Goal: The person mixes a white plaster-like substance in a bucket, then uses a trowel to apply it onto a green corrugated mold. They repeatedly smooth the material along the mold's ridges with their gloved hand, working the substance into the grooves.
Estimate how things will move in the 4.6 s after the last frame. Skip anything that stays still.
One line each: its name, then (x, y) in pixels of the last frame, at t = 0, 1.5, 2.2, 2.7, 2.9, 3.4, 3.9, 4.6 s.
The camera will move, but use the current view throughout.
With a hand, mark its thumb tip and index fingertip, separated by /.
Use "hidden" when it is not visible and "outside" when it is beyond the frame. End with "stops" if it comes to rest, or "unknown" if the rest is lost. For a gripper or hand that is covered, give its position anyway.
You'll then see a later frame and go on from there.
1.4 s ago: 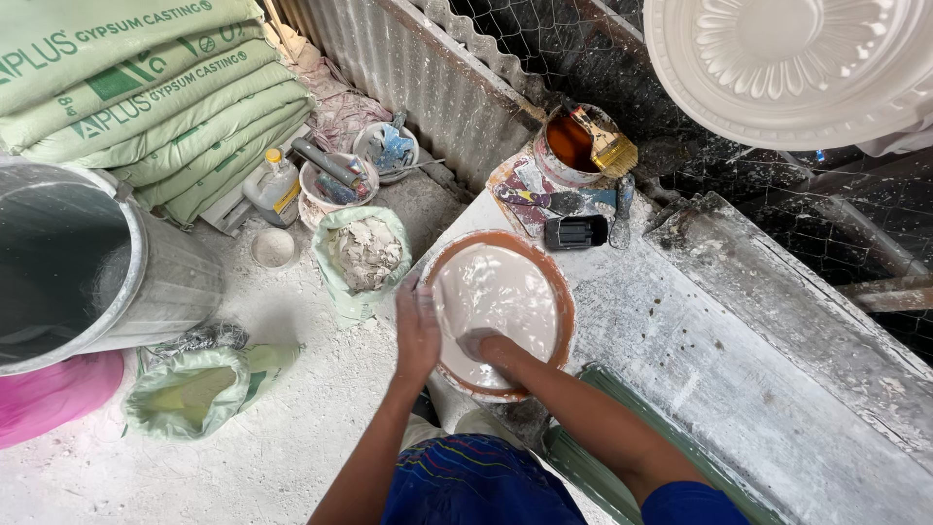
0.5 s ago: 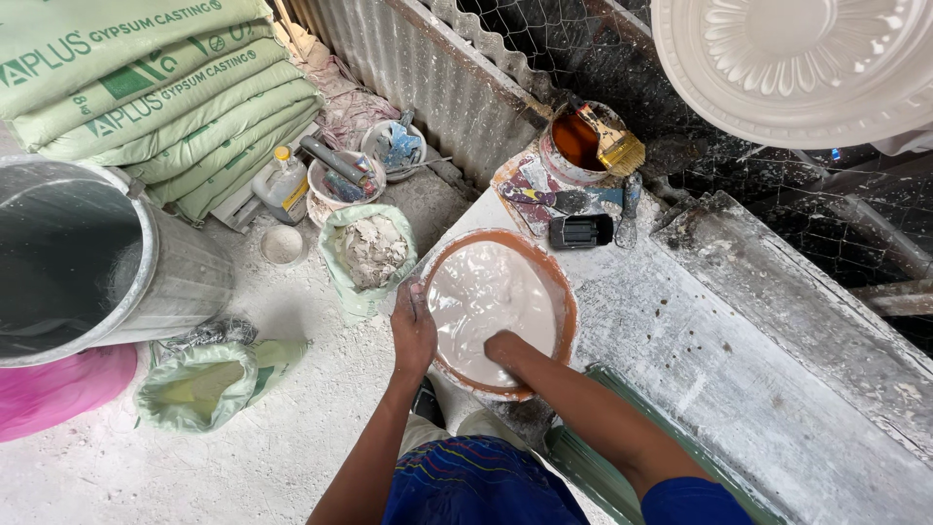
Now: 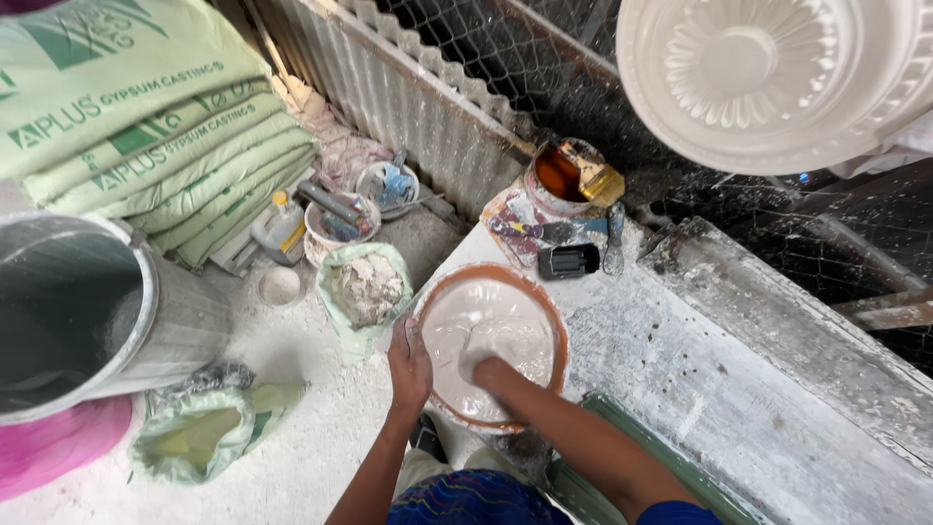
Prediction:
right hand: (462, 365)/(463, 365) (459, 380)/(455, 375) (461, 391)/(456, 383) (483, 362)/(478, 353) (476, 378)/(472, 371) (460, 372)/(456, 366) (456, 375)/(448, 368) (461, 380)/(455, 377)

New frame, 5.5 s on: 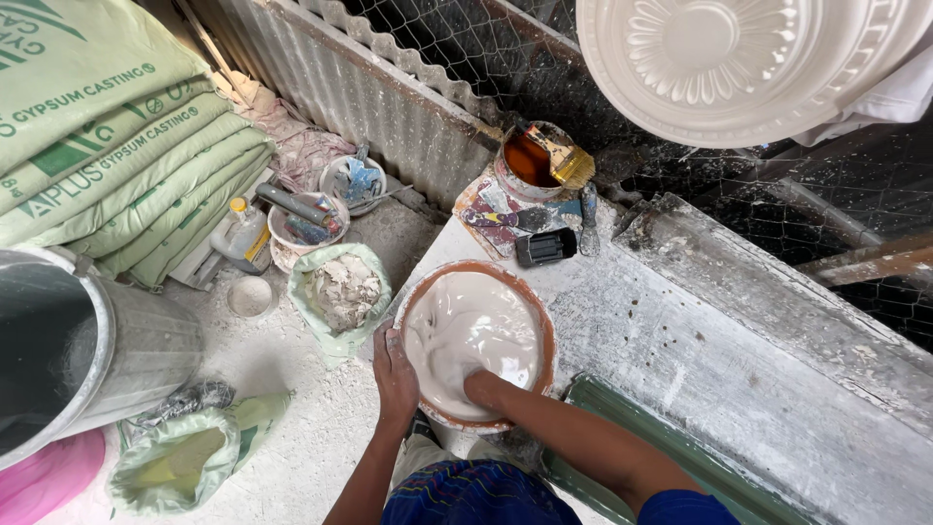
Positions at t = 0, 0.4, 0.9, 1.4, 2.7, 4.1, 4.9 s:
black plastic scoop container: (545, 246) (545, 246) (545, 246) (518, 224) (374, 335) (434, 335) (458, 302)
left hand: (391, 333)/(396, 320) (376, 307)/(384, 295) (497, 232)/(520, 217) (493, 226)/(502, 228) (377, 348)/(333, 330) (422, 351)/(386, 317) (452, 326)/(460, 286)
right hand: (435, 376)/(442, 376) (448, 363)/(447, 354) (438, 387)/(451, 389) (456, 367)/(462, 342) (485, 324)/(487, 330) (546, 305)/(545, 293) (701, 479)/(701, 471)

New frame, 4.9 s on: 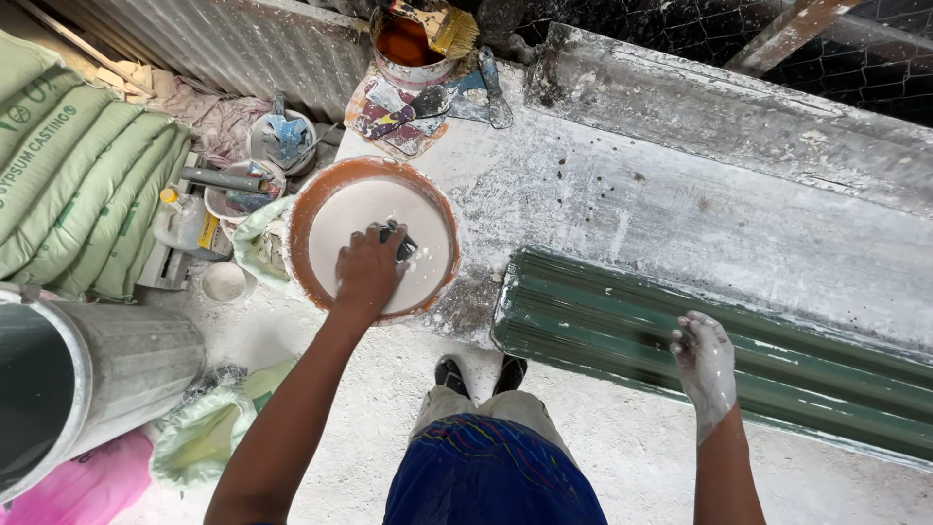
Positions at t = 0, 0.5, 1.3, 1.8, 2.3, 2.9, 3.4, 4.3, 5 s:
black plastic scoop container: (394, 242) (379, 247) (393, 227) (506, 244) (500, 262) (487, 268) (492, 270) (529, 257) (628, 275)
left hand: (405, 268)/(398, 228) (378, 238)/(365, 218) (350, 235)/(350, 209) (471, 260)/(462, 226) (475, 268)/(470, 245) (460, 281)/(455, 255) (466, 281)/(463, 255) (501, 265)/(495, 238) (599, 276)/(600, 249)
right hand: (693, 321)/(691, 314) (648, 303)/(643, 298) (683, 319)/(678, 315) (741, 359)/(735, 353) (761, 398)/(755, 390) (744, 389)/(740, 382) (740, 387)/(736, 380) (753, 399)/(749, 392) (775, 447)/(772, 440)

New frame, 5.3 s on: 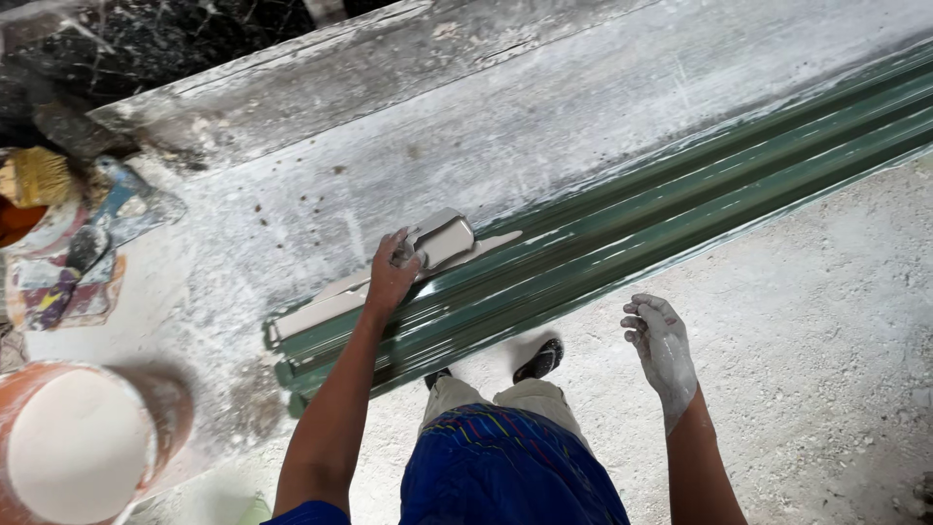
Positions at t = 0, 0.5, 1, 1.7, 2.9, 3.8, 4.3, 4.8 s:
black plastic scoop container: (440, 241) (521, 210) (602, 167) (730, 115) outside outside outside outside
left hand: (422, 256)/(409, 231) (501, 223)/(488, 197) (583, 179)/(573, 154) (713, 133)/(705, 108) outside outside outside outside
right hand: (643, 308)/(635, 300) (740, 291)/(729, 285) (822, 272)/(810, 266) (919, 183)/(905, 179) outside outside outside outside

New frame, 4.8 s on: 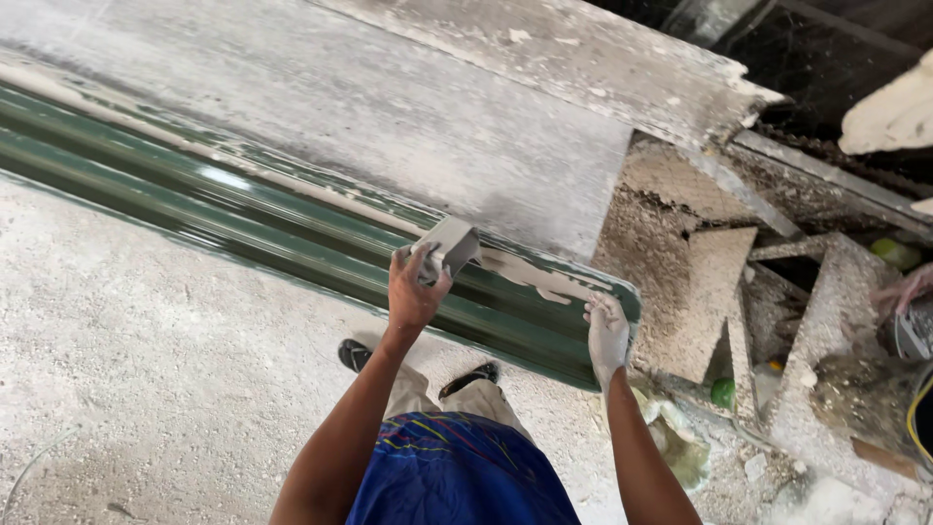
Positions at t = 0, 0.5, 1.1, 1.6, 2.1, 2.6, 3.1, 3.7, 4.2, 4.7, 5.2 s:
black plastic scoop container: (448, 248) (301, 179) (134, 117) outside outside outside outside outside outside outside outside
left hand: (445, 270)/(426, 242) (313, 201)/(291, 172) (163, 154)/(130, 119) outside outside outside outside outside outside outside outside
right hand: (596, 305)/(592, 295) (482, 251)/(475, 249) (324, 181)/(316, 182) (175, 96)/(167, 97) (40, 38)/(33, 37) outside outside outside outside outside outside

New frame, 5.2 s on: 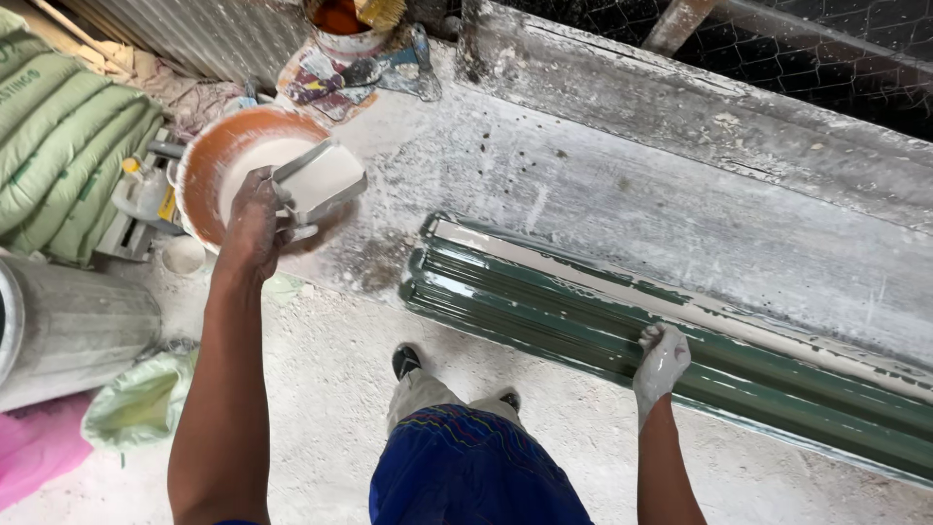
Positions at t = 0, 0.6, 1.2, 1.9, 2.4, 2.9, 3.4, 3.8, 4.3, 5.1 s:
black plastic scoop container: (319, 181) (423, 254) (405, 251) (416, 248) (484, 258) (575, 279) (685, 314) (784, 359) (877, 394) outside
left hand: (271, 179)/(284, 174) (399, 266)/(397, 242) (380, 265)/(373, 240) (394, 263)/(385, 235) (463, 270)/(457, 240) (555, 287)/(553, 255) (667, 321)/(665, 291) (766, 365)/(763, 337) (860, 403)/(855, 371) outside
right hand: (673, 326)/(661, 328) (718, 382)/(708, 382) (678, 372)/(670, 372) (682, 379)/(672, 379) (695, 408)/(684, 406) (747, 465)/(734, 456) (840, 520)/(834, 508) outside outside outside

